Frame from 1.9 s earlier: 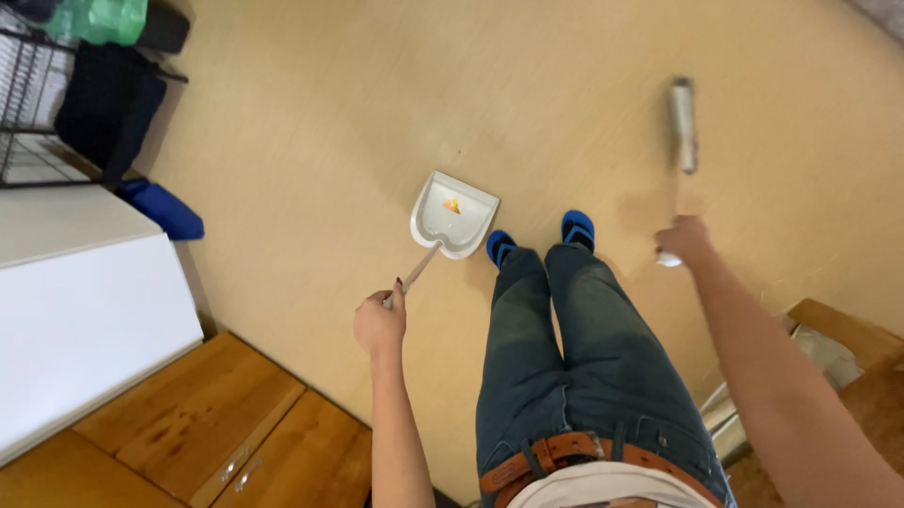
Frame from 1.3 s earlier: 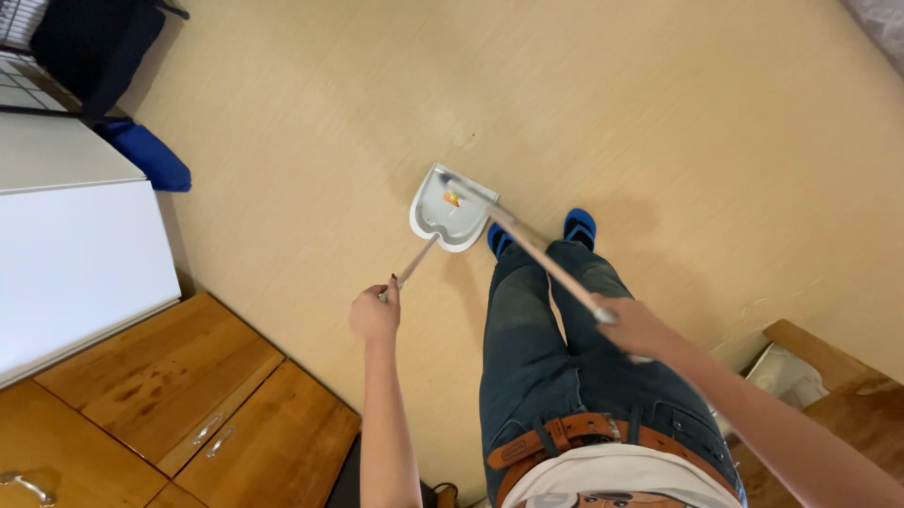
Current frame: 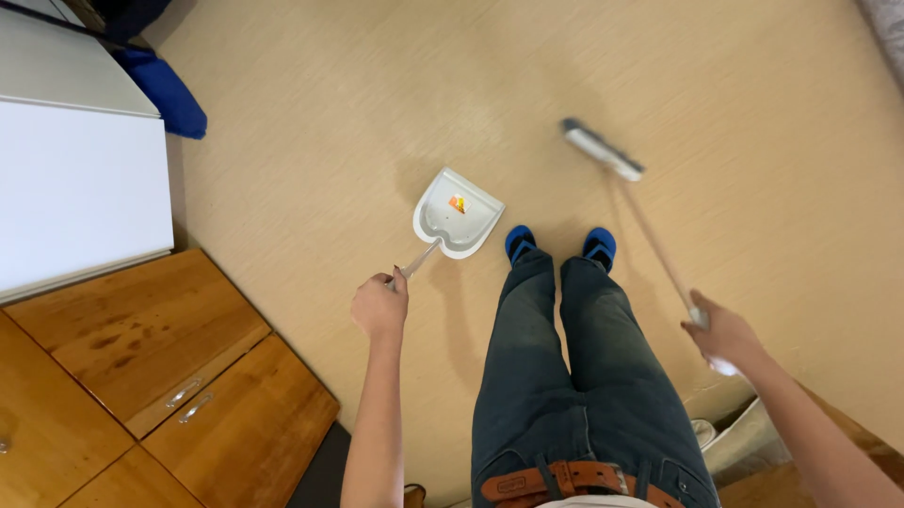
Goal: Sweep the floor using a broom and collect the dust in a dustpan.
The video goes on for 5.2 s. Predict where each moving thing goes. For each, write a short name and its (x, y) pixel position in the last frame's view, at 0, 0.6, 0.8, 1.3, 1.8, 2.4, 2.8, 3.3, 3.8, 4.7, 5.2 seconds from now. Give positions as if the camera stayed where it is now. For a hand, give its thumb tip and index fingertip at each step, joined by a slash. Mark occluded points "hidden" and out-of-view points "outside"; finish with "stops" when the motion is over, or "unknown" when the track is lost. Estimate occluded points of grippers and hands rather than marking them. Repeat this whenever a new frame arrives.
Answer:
white long-handled dustpan: (453, 223) (457, 233) (464, 233) (510, 237) (520, 246) (526, 259) (554, 314) (556, 327) (549, 327) (553, 338) (553, 338)
broom with grey bristles and pale handle: (641, 223) (514, 262) (590, 276) (712, 420) (562, 333) (623, 477) (589, 460) (565, 487) (531, 421) (511, 492) outside
left hand: (396, 269)/(391, 282) (401, 280)/(390, 289) (406, 285)/(395, 293) (454, 288)/(439, 285) (493, 283)/(476, 278) (511, 301)/(496, 294) (560, 355)/(541, 347) (569, 391)/(550, 379) (571, 392)/(553, 380) outside outside
right hand: (682, 325)/(695, 291) (546, 347)/(549, 314) (622, 386)/(627, 353) (661, 452)/(667, 449) (516, 408)/(542, 384) outside (538, 475)/(543, 475) outside (465, 472)/(487, 460) (449, 494)/(460, 496) outside

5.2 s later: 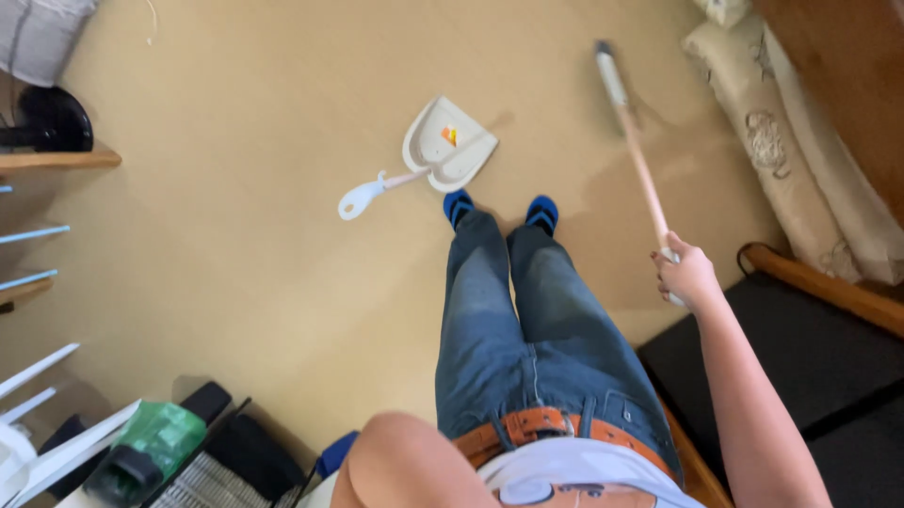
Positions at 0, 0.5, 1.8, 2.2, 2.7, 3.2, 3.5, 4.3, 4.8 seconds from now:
white long-handled dustpan: (444, 152) (444, 152) (389, 131) (262, 110) (262, 110) (262, 110) (262, 102) (356, 115) (510, 161)
broom with grey bristles and pale handle: (640, 162) (524, 143) (510, 174) (577, 127) (472, 162) (500, 152) (475, 166) (494, 186) (712, 316)
right hand: (654, 251)/(666, 229) (541, 224)/(547, 203) (565, 258)/(567, 235) (568, 201)/(581, 189) (525, 246)/(532, 221) (521, 235)/(527, 211) (533, 242)/(539, 218) (530, 286)/(539, 259) (663, 357)/(669, 360)

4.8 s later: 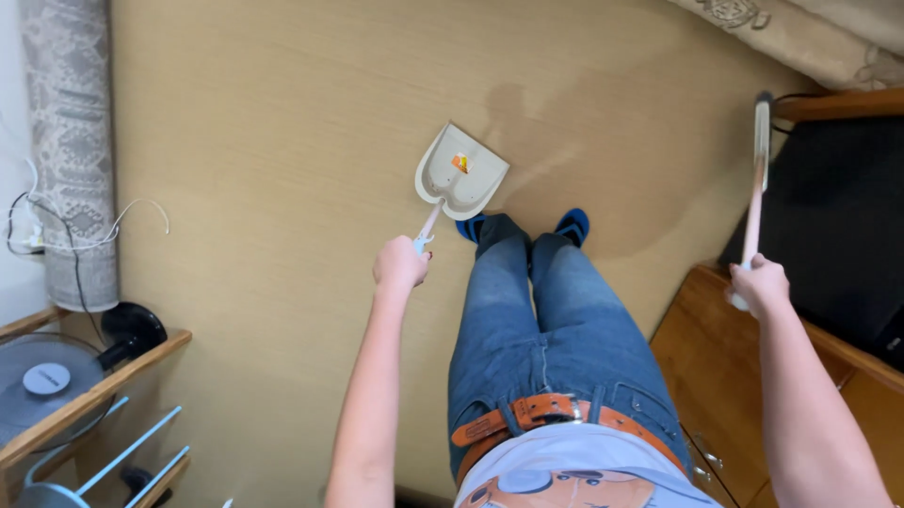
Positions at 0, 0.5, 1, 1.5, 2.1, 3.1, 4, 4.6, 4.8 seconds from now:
white long-handled dustpan: (458, 178) (606, 174) (624, 186) (611, 210) (581, 272) (667, 280) (684, 287) (573, 404) (508, 467)
broom with grey bristles and pale handle: (757, 202) (626, 216) (739, 223) (625, 218) (678, 298) (626, 303) (659, 316) (735, 233) (626, 261)
left hand: (430, 255)/(413, 259) (507, 232)/(496, 226) (505, 239)/(493, 235) (504, 239)/(495, 237) (506, 259)/(493, 256) (534, 281)/(523, 278) (536, 303)/(520, 305) (510, 430)/(510, 439) (493, 466)/(495, 472)
right hand: (729, 267)/(737, 266) (634, 303)/(635, 284) (760, 323)/(766, 297) (634, 301)/(633, 282) (665, 404)/(675, 383) (621, 397)/(617, 387) (695, 394)/(686, 367) (739, 282)/(736, 283) (637, 324)/(646, 312)

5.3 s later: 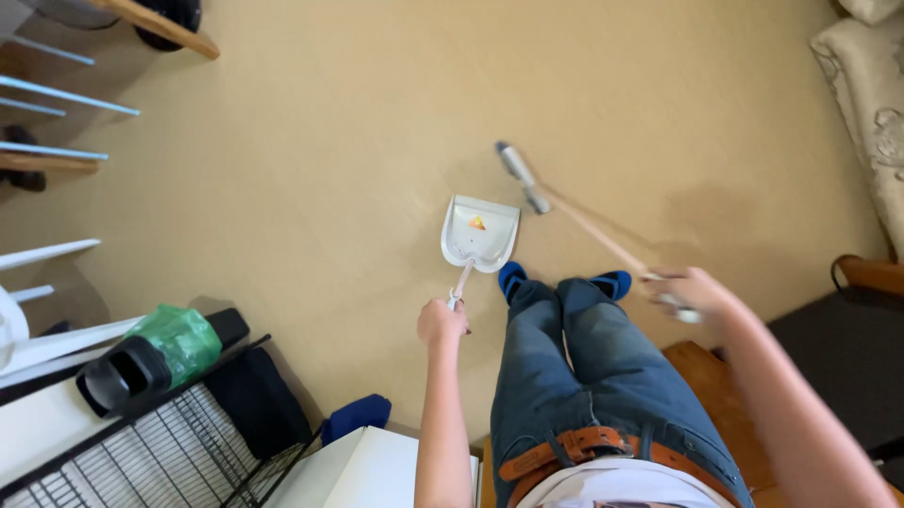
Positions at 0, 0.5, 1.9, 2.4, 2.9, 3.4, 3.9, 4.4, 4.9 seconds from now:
white long-handled dustpan: (477, 241) (445, 239) (470, 292) (476, 323) (489, 351) (484, 359) (465, 345) (461, 343) (465, 436)
broom with grey bristles and pale handle: (582, 223) (645, 144) (529, 245) (581, 162) (542, 318) (587, 222) (499, 194) (469, 295) (491, 273)
left hand: (461, 299)/(458, 321) (440, 297)/(442, 319) (499, 358)/(502, 373) (505, 381)/(506, 397) (513, 414)/(507, 426) (512, 419)/(511, 433) (508, 406)/(517, 416) (517, 404)/(523, 411) outside
right hand: (651, 288)/(643, 274) (657, 196)/(669, 197) (601, 276)/(580, 242) (657, 189)/(653, 174) (607, 345)/(593, 327) (688, 242)/(673, 224) (570, 223)/(563, 207) (577, 254)/(541, 247) (573, 258)/(550, 233)

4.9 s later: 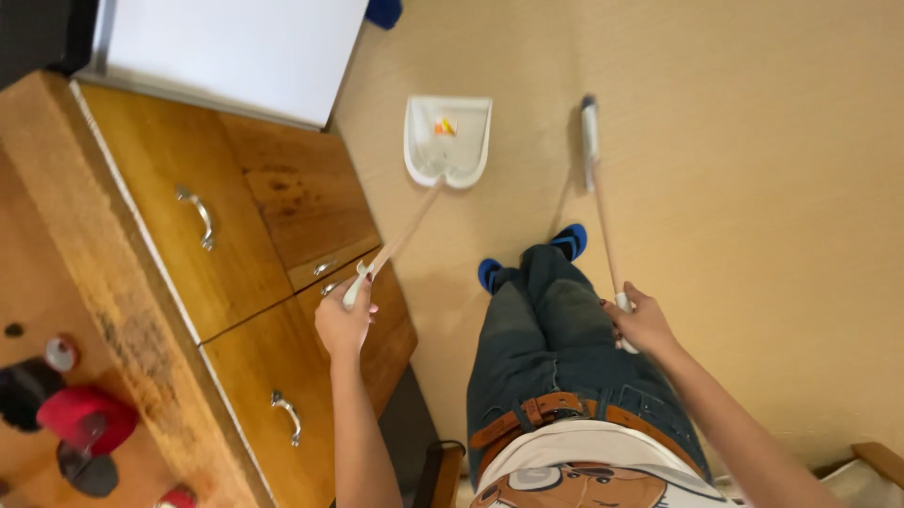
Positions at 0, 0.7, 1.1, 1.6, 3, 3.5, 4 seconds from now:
white long-handled dustpan: (445, 155) (326, 166) (322, 192) (316, 160) hidden hidden (430, 198)
broom with grey bristles and pale handle: (602, 216) (437, 302) (492, 224) (420, 279) (437, 69) (489, 59) (379, 94)
left hand: (366, 280)/(362, 279) (307, 337)/(304, 331) (299, 355)/(295, 349) (302, 338)/(302, 335) unknown
right hand: (607, 303)/(628, 283) (479, 326)/(477, 327) (540, 267)/(543, 261) (462, 301)/(461, 302) (489, 93)/(484, 94) (552, 116)/(545, 116) (422, 107)/(421, 112)

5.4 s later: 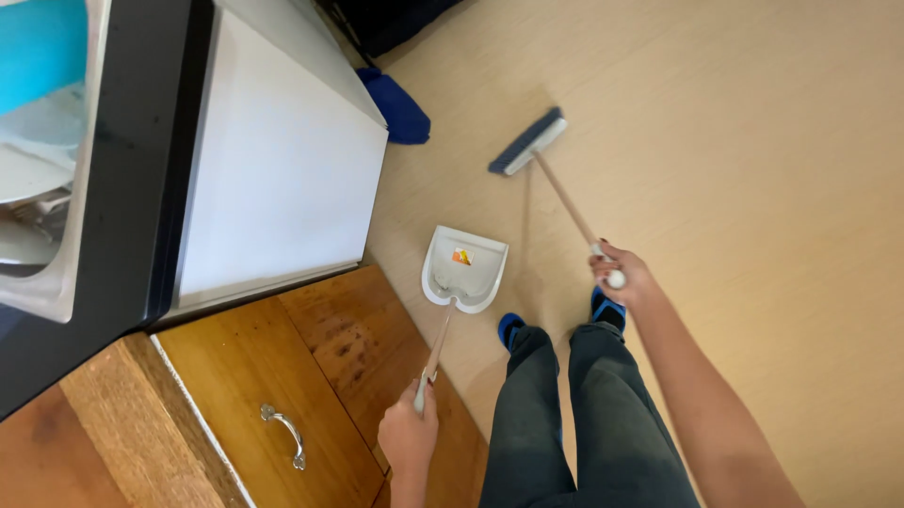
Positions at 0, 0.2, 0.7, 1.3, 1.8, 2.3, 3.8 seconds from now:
white long-handled dustpan: (462, 278) (475, 276) (522, 249) (528, 220) (514, 221) (506, 248) (473, 323)
broom with grey bristles and pale handle: (561, 192) (619, 213) (765, 123) (611, 160) (579, 56) (609, 214) (674, 311)
left hand: (428, 386)/(418, 382) (434, 378)/(424, 374) (477, 337)/(464, 339) (500, 319)/(489, 327) (506, 323)/(477, 327) (490, 335)/(476, 340) (428, 385)/(416, 391)
right hand: (605, 241)/(602, 243) (668, 278)/(664, 275) (816, 220)/(808, 206) (677, 225)/(677, 205) (628, 113)/(621, 87) (704, 285)/(685, 254) (713, 410)/(723, 378)

